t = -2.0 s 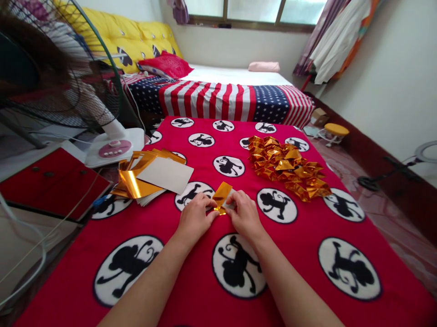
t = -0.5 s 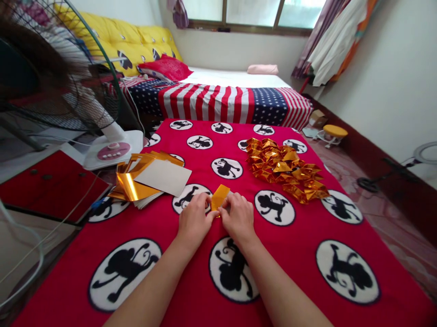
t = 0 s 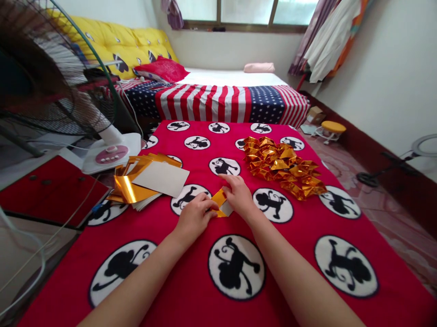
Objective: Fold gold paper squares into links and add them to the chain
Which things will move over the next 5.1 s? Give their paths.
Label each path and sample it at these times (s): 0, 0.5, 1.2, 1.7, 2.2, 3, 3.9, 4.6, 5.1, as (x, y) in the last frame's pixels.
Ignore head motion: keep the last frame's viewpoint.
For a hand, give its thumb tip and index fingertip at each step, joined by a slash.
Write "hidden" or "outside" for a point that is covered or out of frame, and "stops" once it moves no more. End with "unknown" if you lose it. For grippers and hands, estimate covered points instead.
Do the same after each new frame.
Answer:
folded gold foil paper piece: (222, 203) (223, 214) (230, 210) (228, 206) (226, 205) stops
left hand: (215, 212)/(218, 211) (215, 199)/(218, 202) (230, 202)/(235, 205) (223, 213)/(229, 212) (225, 221)/(225, 222) (220, 216)/(220, 222) (219, 215)/(222, 213) (221, 216)/(227, 213) (207, 211)/(220, 212)
right hand: (225, 188)/(219, 180) (238, 213)/(238, 214) (243, 222)/(235, 213) (239, 217)/(231, 215) (233, 217)/(230, 219) (229, 212)/(229, 214) (230, 210)/(231, 214) (237, 210)/(233, 211) (228, 213)/(222, 217)

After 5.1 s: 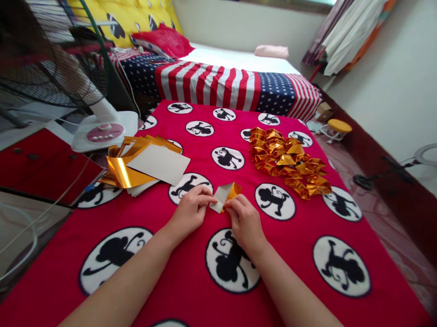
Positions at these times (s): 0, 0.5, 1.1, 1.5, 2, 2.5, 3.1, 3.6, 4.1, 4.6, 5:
folded gold foil paper piece: (225, 197) (220, 192) (222, 190) (221, 190) (221, 189) (222, 188) (222, 188) (221, 188) (221, 187) (220, 188) (217, 192)
left hand: (208, 202)/(221, 204) (205, 197)/(219, 195) (215, 201)/(219, 203) (215, 202)/(220, 203) (217, 203)/(220, 203) (219, 198)/(220, 199) (218, 198)/(218, 198) (218, 197)/(218, 198) (217, 196)/(218, 197) (208, 191)/(215, 193) (203, 187)/(212, 188)
right hand: (230, 206)/(222, 210) (230, 195)/(224, 199) (227, 199)/(224, 197) (226, 204)/(224, 198) (227, 203)/(224, 198) (226, 203)/(224, 198) (227, 203)/(224, 198) (227, 203)/(224, 198) (223, 202)/(224, 198) (225, 203)/(224, 198) (229, 204)/(224, 197)

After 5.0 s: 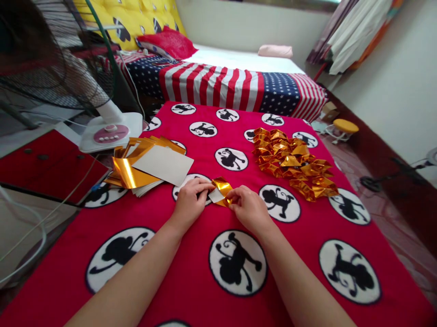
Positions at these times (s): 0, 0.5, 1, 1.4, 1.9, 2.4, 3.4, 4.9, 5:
left hand: (207, 188)/(215, 189) (209, 194)/(217, 192) (212, 189)/(215, 183) (212, 196)/(218, 192) (212, 200)/(221, 199) (214, 198)/(220, 198) (216, 200)/(217, 202) (218, 189)/(218, 191) (218, 190)/(217, 192)
right hand: (232, 205)/(228, 198) (240, 196)/(230, 194) (238, 199)/(228, 201) (237, 196)/(228, 200) (235, 202)/(226, 201) (233, 203)/(226, 199) (231, 204)/(230, 209) (234, 197)/(233, 198) (234, 196)/(234, 198)

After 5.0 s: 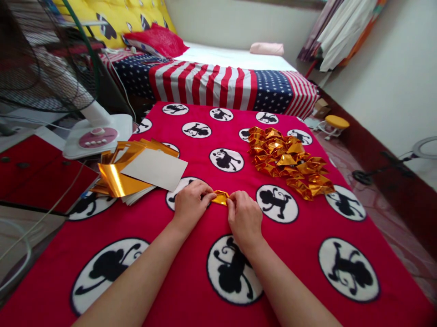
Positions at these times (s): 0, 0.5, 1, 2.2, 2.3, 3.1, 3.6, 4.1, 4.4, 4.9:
folded gold foil paper piece: (221, 198) (221, 197) (219, 197) (218, 201) (218, 203) (227, 218) (225, 220) (221, 217) (218, 206) (215, 210)
left hand: (214, 193)/(213, 195) (214, 194)/(213, 185) (217, 195)/(216, 193) (219, 208)/(220, 189) (219, 209)/(221, 196) (222, 217)/(224, 206) (221, 219)/(225, 205) (222, 214)/(223, 210) (220, 204)/(214, 199) (221, 206)/(220, 201)
right hand: (231, 199)/(231, 201) (233, 198)/(232, 201) (231, 199)/(230, 202) (230, 201)/(228, 202) (230, 202)/(227, 205) (229, 217)/(228, 221) (226, 216)/(226, 223) (224, 211)/(224, 216) (221, 211)/(224, 211) (225, 208)/(224, 213)

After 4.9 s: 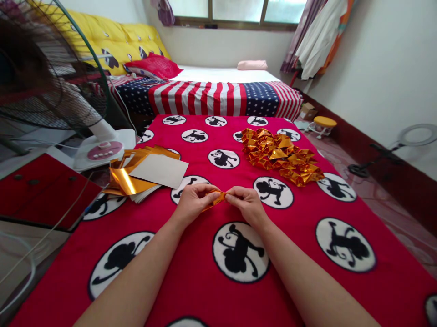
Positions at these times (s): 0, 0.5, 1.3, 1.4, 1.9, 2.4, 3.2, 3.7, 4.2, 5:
folded gold foil paper piece: (216, 199) (217, 199) (221, 189) (221, 190) (221, 191) (222, 190) (220, 194) stops
left hand: (221, 194)/(220, 192) (224, 196)/(222, 193) (217, 186)/(221, 185) (217, 186)/(221, 186) (218, 188)/(219, 189) (215, 187)/(216, 189) (214, 193)/(211, 192) (211, 195)/(212, 191) (200, 196)/(207, 190) (205, 196)/(217, 195)
right hand: (225, 196)/(225, 201) (224, 195)/(226, 199) (232, 189)/(233, 194) (231, 189)/(233, 195) (228, 192)/(228, 194) (231, 190)/(233, 186) (230, 193)/(231, 195) (232, 196)/(234, 193) (235, 200)/(231, 196) (229, 199)/(228, 188)

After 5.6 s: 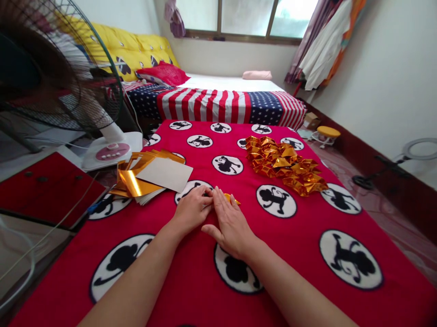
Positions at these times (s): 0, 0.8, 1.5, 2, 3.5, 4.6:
left hand: (215, 203)/(218, 205) (244, 221)/(239, 193) (221, 202)/(233, 196) (222, 195)/(223, 192) (214, 198)/(221, 193) (218, 193)/(214, 202)
right hand: (204, 223)/(212, 192) (225, 218)/(228, 192) (240, 204)/(233, 190) (236, 199)/(233, 197) (236, 200)/(229, 199) (235, 196)/(233, 203)

